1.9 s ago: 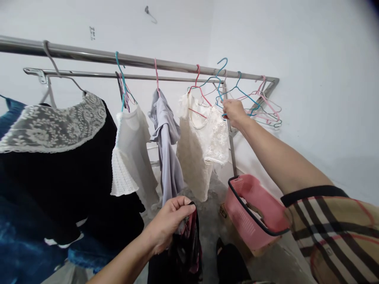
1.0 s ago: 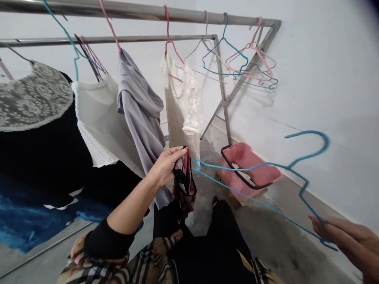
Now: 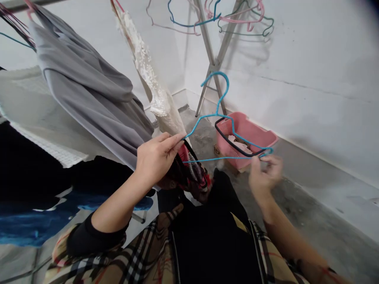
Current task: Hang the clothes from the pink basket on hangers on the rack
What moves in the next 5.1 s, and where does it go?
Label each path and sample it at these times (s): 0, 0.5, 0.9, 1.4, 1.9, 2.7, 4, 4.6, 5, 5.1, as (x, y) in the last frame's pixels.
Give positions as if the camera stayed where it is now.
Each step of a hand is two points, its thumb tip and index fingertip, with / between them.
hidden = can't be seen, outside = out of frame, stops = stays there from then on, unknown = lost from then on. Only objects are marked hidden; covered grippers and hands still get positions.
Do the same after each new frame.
red patterned top with black trim: (193, 175) (188, 179) (193, 173) (199, 168) (218, 171) (179, 66) (199, 104) stops
light blue wire hanger: (222, 134) (223, 135) (189, 149) (184, 145) (208, 134) outside hidden hidden outside outside
white shirt with blue trim: (239, 145) (239, 145) (239, 145) (239, 145) (239, 145) (239, 145) hidden (241, 150) (245, 123) (244, 122)
left hand: (181, 142)/(185, 134) (174, 148)/(179, 139) (160, 156)/(165, 149) (159, 156)/(163, 149) (161, 152)/(162, 143) (176, 173)/(178, 167) (201, 157)/(199, 159) (199, 158)/(198, 160) (201, 154)/(200, 154) (203, 149)/(203, 146)
right hand: (226, 163)/(224, 161) (209, 160)/(207, 159) (237, 153)/(237, 150) (239, 156)/(233, 144) (264, 142)/(256, 144) outside unknown

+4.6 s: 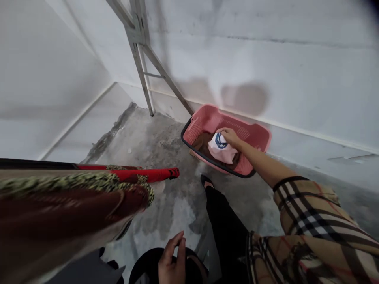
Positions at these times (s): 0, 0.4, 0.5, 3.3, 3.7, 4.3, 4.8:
white shirt with blue trim: (221, 148) (227, 131) (233, 141) outside outside outside (192, 279)
left hand: (183, 241)/(182, 235) outside/(184, 264) outside/(184, 280) unknown
right hand: (217, 131)/(215, 133) (312, 122)/(285, 119) unknown

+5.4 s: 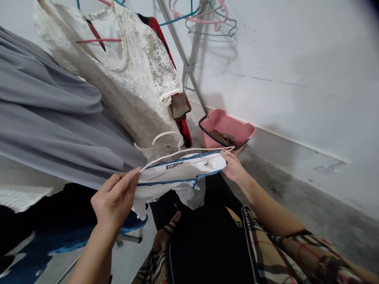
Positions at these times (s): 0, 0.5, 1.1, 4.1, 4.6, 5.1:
white shirt with blue trim: (178, 177) (184, 177) (196, 169) (170, 28) stops
white wire hanger: (181, 153) (176, 158) (186, 150) hidden hidden outside
khaki shirt: (223, 138) (223, 138) (223, 138) (221, 118) (197, 119) (191, 181)
left hand: (136, 178)/(141, 168) (133, 181)/(138, 172) (150, 169)/(150, 161) (189, 160)/(186, 158) unknown
right hand: (220, 153)/(220, 154) (233, 142)/(234, 144) (246, 150)/(244, 158) (227, 100)/(225, 99) (210, 121)/(202, 132) (205, 135)/(202, 128)

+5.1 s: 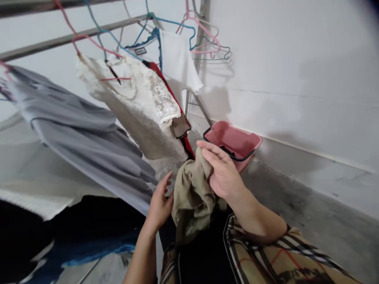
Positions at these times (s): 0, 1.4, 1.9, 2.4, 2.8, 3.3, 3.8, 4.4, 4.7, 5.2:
khaki shirt: (192, 193) (187, 190) (173, 206) (160, 182) (162, 177) (157, 192) (163, 196) (169, 204) (173, 201) (180, 194)
teal hanger with orange tip: (163, 28) (163, 28) (163, 28) (164, 28) (167, 5) (255, 39) (235, 160) (192, 177) (191, 173) (190, 169)
left hand: (177, 190)/(172, 175) (161, 173)/(154, 161) (161, 185)/(167, 193) (155, 171)/(161, 181) (156, 168)/(163, 176) (143, 166)/(149, 168) (146, 166)/(147, 163) (170, 184)/(175, 182) (158, 183)/(166, 180) (163, 185)/(169, 179)
right hand: (201, 151)/(199, 144) (207, 147)/(203, 144) (201, 74)/(199, 71) (183, 44)/(186, 35) (186, 13)/(183, 27) (297, 84)/(279, 92) (296, 178)/(287, 178) (231, 186)/(228, 188) (233, 171)/(228, 174) (199, 187)/(198, 180)

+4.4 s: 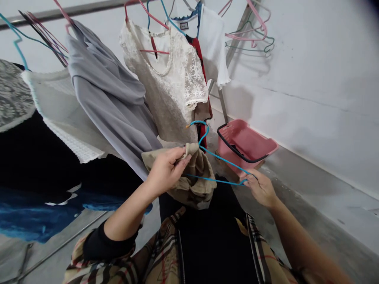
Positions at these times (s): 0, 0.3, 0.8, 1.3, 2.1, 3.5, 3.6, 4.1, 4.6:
khaki shirt: (187, 175) (189, 174) (192, 173) (191, 175) (201, 175) (205, 176) (208, 175) (212, 172) (209, 177)
teal hanger with orange tip: (204, 162) (205, 157) (207, 153) (202, 154) (193, 156) (187, 154) (188, 155) (194, 154) (204, 159)
left hand: (191, 158)/(194, 158) (179, 156)/(186, 155) (183, 158)/(189, 155) (181, 158)/(185, 154) (171, 164)/(173, 161) (173, 161)/(172, 165) (175, 161)/(174, 164) (182, 159)/(182, 164) (188, 165)/(192, 166)
right hand: (244, 176)/(238, 178) (249, 164)/(242, 166) (209, 172)/(209, 167) (207, 171)/(209, 170) (234, 163)/(231, 152) (239, 160)/(229, 157) (239, 160)/(230, 157) (243, 159)/(236, 158) (234, 163)/(231, 166)

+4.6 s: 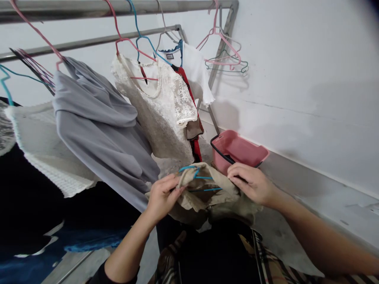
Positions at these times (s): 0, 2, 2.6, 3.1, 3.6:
khaki shirt: (207, 196) (246, 176) (239, 191) (247, 177) (247, 187)
teal hanger with orange tip: (200, 178) hidden hidden (264, 145) (269, 155)
left hand: (185, 185)/(189, 186) (177, 161)/(186, 158) (177, 168)/(182, 170) (168, 170)/(167, 159) (186, 170)/(190, 170)

